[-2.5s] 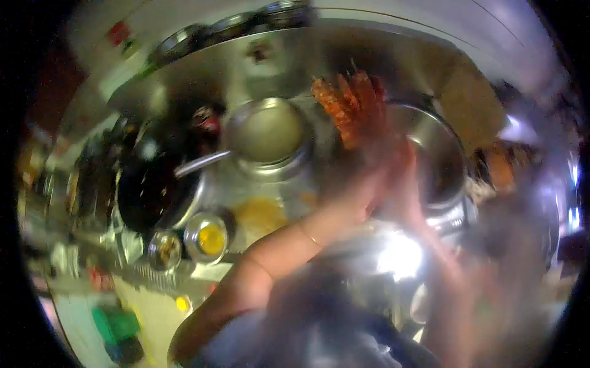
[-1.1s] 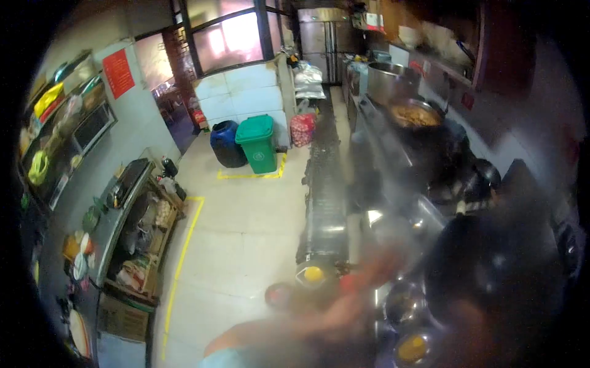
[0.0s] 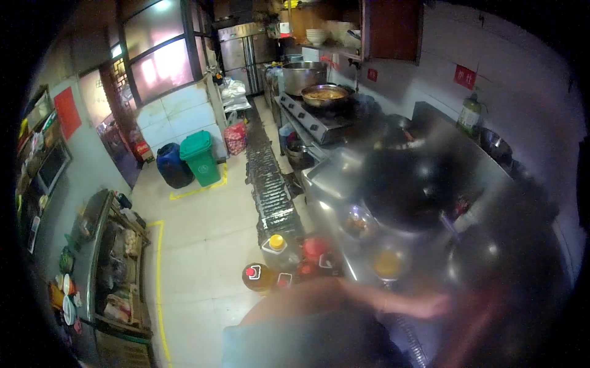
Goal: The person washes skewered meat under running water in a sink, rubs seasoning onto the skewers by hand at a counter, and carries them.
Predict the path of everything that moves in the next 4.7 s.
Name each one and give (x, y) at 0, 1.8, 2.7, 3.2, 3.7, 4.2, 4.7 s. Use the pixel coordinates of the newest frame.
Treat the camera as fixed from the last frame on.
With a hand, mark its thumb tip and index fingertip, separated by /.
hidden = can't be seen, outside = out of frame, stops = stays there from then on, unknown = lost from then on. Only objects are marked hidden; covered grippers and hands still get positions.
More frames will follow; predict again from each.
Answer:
large bunch of meat skewers: hidden (433, 270) (464, 307) (467, 289) (462, 300) (452, 292) (463, 288)
left hand: (446, 312)/(447, 307) (395, 290)/(396, 288) (422, 314)/(424, 314) (425, 303)/(428, 304) (421, 310)/(425, 310) (418, 313)/(419, 312) (423, 311)/(424, 309)
right hand: (494, 294)/(490, 288) outside (446, 312)/(472, 300) (443, 296)/(465, 286) (480, 294)/(479, 292) (466, 297)/(467, 301) (450, 318)/(453, 300)

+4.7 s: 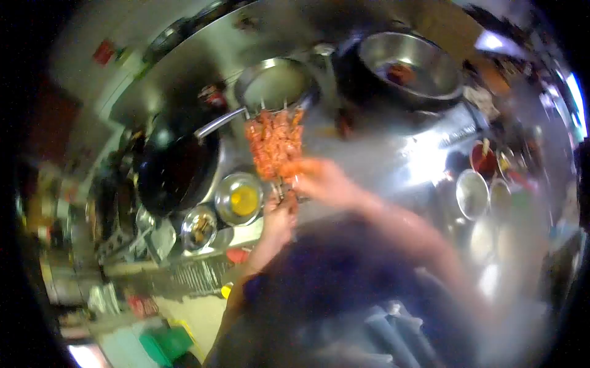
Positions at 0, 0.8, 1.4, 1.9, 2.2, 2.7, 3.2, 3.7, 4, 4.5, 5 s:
large bunch of meat skewers: (276, 143) (342, 125) (289, 143) (303, 136) (301, 140) (302, 138) (288, 138) (294, 141) (296, 139) (288, 141) (279, 140)
left hand: (295, 194)/(293, 191) (335, 177)/(338, 178) (306, 195)/(303, 190) (309, 190)/(314, 192) (309, 194)/(310, 196) (312, 196)/(313, 198) (302, 197)/(305, 199) (301, 197)/(301, 196) (302, 192)/(310, 194) (292, 190)/(305, 192) (289, 189)/(301, 190)
right hand: (301, 184)/(283, 166) (362, 125)/(365, 112) (385, 126)/(390, 107) (483, 161)/(486, 164) (479, 159)/(484, 163) (334, 159)/(336, 127) (308, 199)/(301, 157) (302, 193)/(293, 157) (304, 122)/(308, 105) (304, 121)/(308, 111) (295, 130)/(292, 126)

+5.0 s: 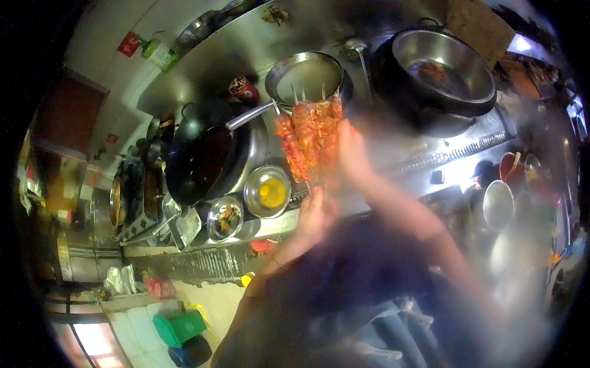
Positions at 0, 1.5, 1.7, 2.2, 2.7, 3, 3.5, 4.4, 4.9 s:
large bunch of meat skewers: (312, 138) (302, 131) (303, 130) (275, 138) (265, 138) (271, 139) (270, 136) (290, 134) (287, 137)
left hand: (319, 187)/(331, 189) (316, 183)/(319, 179) (318, 182)/(318, 176) (299, 184)/(300, 178) (292, 184)/(294, 177) (296, 185)/(299, 178) (299, 182)/(293, 174) (307, 186)/(309, 181) (306, 184)/(309, 181)
right hand: (329, 128)/(325, 124) (313, 110)/(311, 103) (316, 108)/(311, 108) (326, 104)/(312, 110) (354, 288)/(312, 273) (341, 291)/(308, 279) (299, 119)/(300, 105) (285, 150)/(280, 112) (318, 88)/(279, 105)

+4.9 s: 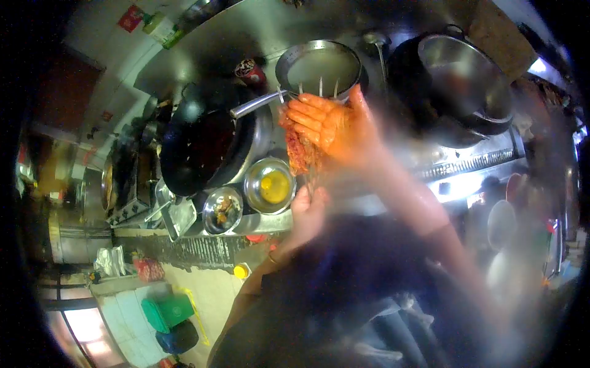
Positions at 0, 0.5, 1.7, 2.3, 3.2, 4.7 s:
large bunch of meat skewers: (307, 138) (271, 136) (213, 117) (224, 153) (252, 169) outside
small bunch of meat skewers: (458, 86) (458, 86) (458, 86) (458, 86) (467, 45) (217, 327)
left hand: (321, 189)/(324, 186) (293, 182)/(291, 178) (235, 153)/(232, 149) (258, 191)/(254, 191) (297, 211)/(306, 210) outside
right hand: (353, 88)/(303, 101) (315, 170)/(298, 136) (313, 88)/(313, 88) (429, 66)/(427, 52) (473, 79)/(467, 79) (250, 346)/(251, 345)

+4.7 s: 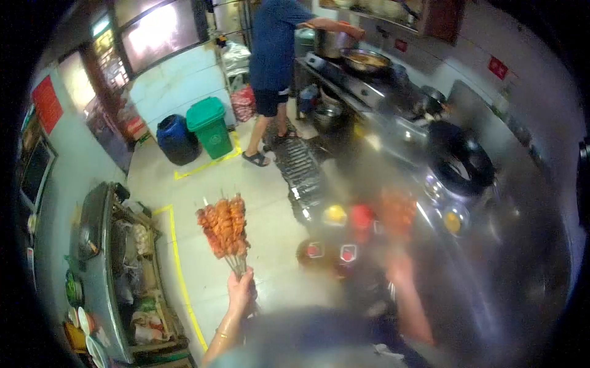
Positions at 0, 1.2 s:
large bunch of meat skewers: (224, 227) (97, 174)
small bunch of meat skewers: (397, 212) (145, 118)
left hand: (252, 270)/(248, 272) (110, 178)/(110, 181)
right hand: (389, 251)/(388, 252) (151, 129)/(152, 131)

